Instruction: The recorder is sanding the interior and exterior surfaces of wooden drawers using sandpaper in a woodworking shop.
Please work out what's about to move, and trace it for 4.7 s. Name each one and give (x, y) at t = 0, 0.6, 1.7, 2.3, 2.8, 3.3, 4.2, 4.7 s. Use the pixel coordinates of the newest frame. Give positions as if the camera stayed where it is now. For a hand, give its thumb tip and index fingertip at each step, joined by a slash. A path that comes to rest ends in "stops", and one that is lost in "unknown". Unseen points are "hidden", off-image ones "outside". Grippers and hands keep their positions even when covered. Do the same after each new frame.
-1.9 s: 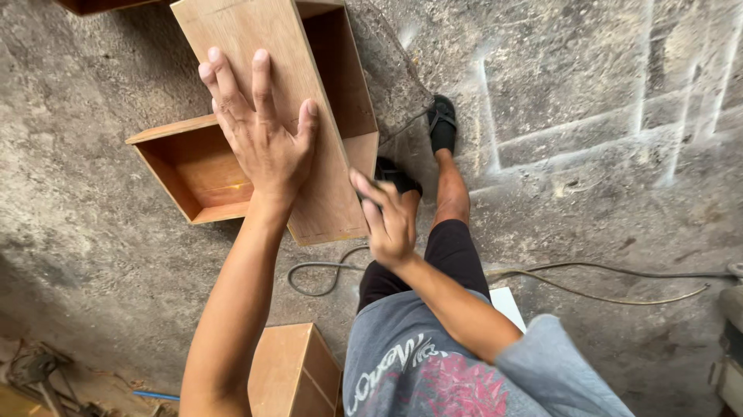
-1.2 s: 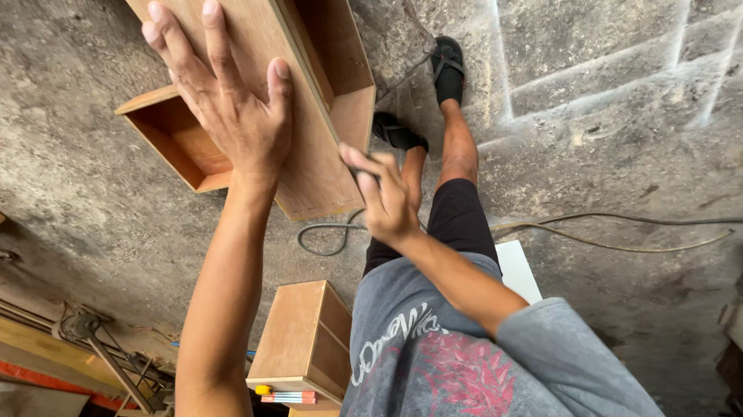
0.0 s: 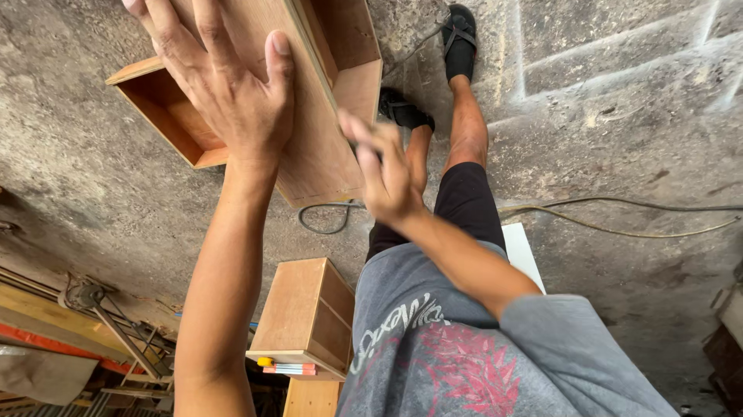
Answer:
pale unfinished plywood drawer: (296, 75) (283, 81) (241, 52) (213, 44) (246, 67) (237, 64) (241, 70) (233, 60)
folded black and yellow sandpaper: (360, 141) (318, 43) outside (284, 25) outside outside (272, 13) (268, 12)
left hand: (284, 46)/outside (265, 44)/outside (264, 42)/outside (253, 36)/outside (263, 39)/outside (248, 40)/outside (242, 39)/outside (238, 34)/outside
right hand: (365, 142)/(353, 119) (321, 100)/(306, 55) outside (265, 34)/outside outside outside (249, 10)/outside (241, 17)/outside

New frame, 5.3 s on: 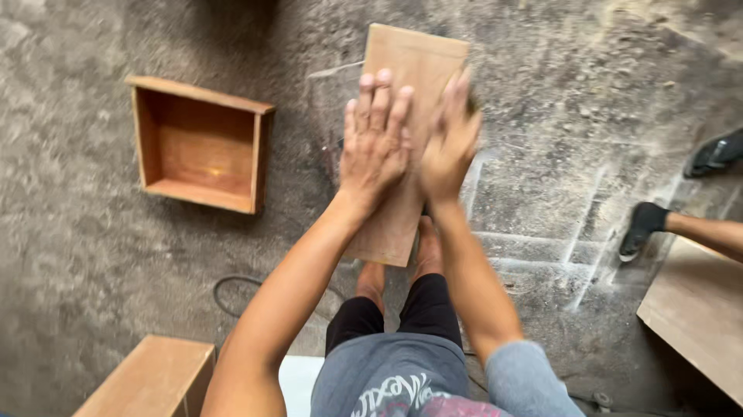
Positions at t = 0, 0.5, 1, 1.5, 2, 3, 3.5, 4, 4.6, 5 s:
pale unfinished plywood drawer: (403, 139) (396, 135) (404, 136) (411, 134) (410, 135) (409, 154) (401, 163) (394, 170) (396, 151) (386, 175)
folded black and yellow sandpaper: (468, 107) (429, 222) (446, 144) (431, 223) hidden hidden (444, 197) (407, 277) (456, 257) (486, 239)
left hand: (403, 135)/(405, 91) (395, 125)/(395, 79) (384, 107)/(366, 76) (378, 109)/(357, 79) (377, 118)/(359, 88) (389, 112)/(364, 98) unknown
right hand: (441, 126)/(451, 96) (436, 226)/(428, 199) (447, 144)/(438, 122) (431, 184)/(421, 164) (488, 46)/(477, 50) (446, 132)/(458, 103) (430, 206)/(435, 183) (402, 291)/(402, 269) (468, 246)/(451, 235) (499, 238)/(485, 230)

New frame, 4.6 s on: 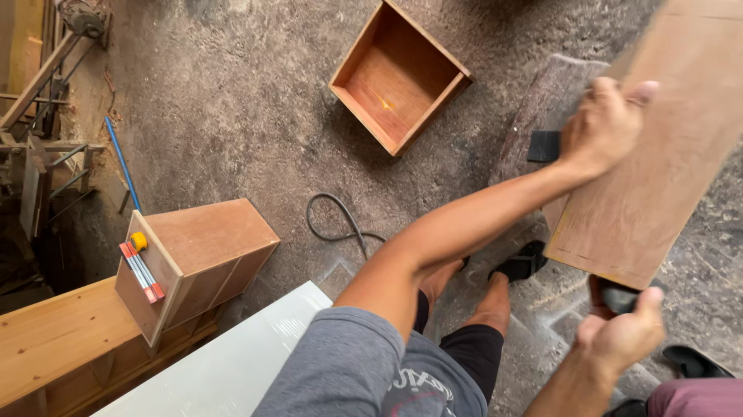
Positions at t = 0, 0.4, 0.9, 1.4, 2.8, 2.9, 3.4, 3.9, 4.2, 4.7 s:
pale unfinished plywood drawer: (650, 145) (641, 152) (634, 150) (638, 159) (664, 175) (662, 187) (615, 151) (591, 110) (592, 90) (639, 95)
folded black and yellow sandpaper: (627, 297) (689, 301) (691, 305) (606, 293) (549, 241) (562, 237) (544, 236) (523, 234) (568, 237) (630, 241)
left hand: (648, 87)/(617, 107) (679, 140)/(687, 87) outside/(699, 179) outside/(704, 175) (694, 175)/(649, 174) (652, 176)/(618, 171) (572, 188)/(550, 188) (563, 185)/(544, 180) (594, 175)/(573, 172) (622, 111)/(566, 37)
right hand: (656, 295)/(638, 272) (717, 309)/(693, 291) (678, 313)/(711, 293) (606, 287)/(602, 271) (544, 247)/(544, 231) (561, 238)/(558, 228) (580, 248)/(571, 237) (544, 240)/(528, 243) (541, 242)/(527, 241) (641, 235)/(634, 231)

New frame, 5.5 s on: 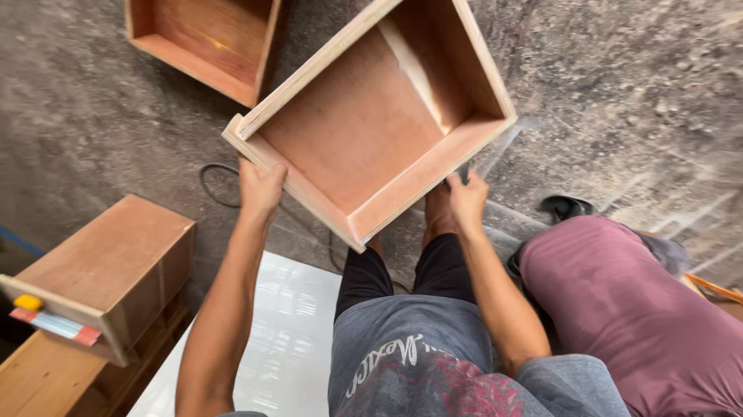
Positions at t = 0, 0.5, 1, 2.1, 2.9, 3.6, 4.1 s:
pale unfinished plywood drawer: (366, 122) (436, 69) (431, 56) (424, 35) (423, 37) (419, 39) (421, 27)
folded black and yellow sandpaper: (460, 175) (533, 67) (484, 73) hidden hidden hidden hidden
left hand: (283, 167)/(258, 138) (381, 161)/(377, 149) (351, 86)/(329, 67) (361, 26)/outside (366, 23)/outside (364, 24)/outside (364, 14)/outside
right hand: (453, 175)/(453, 170) (530, 67)/(537, 50) (463, 78)/(472, 54) (443, 14)/(449, 14) (430, 31)/(431, 36) (497, 29)/(499, 38) (475, 51)/(489, 41)

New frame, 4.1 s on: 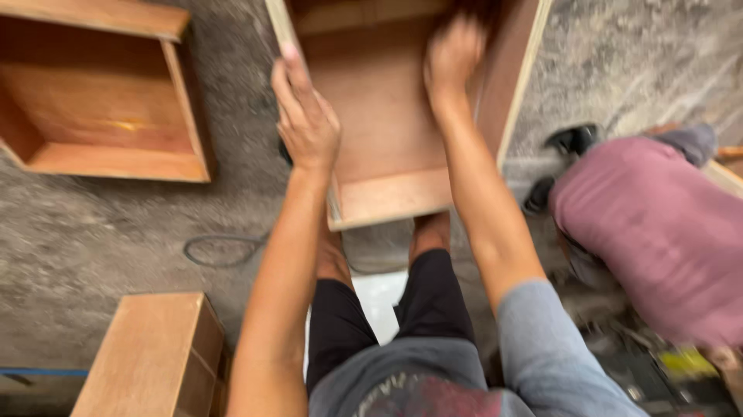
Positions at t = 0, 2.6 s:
pale unfinished plywood drawer: (395, 98) (424, 176)
right hand: (446, 68)/(457, 49) (466, 232)/(450, 228)

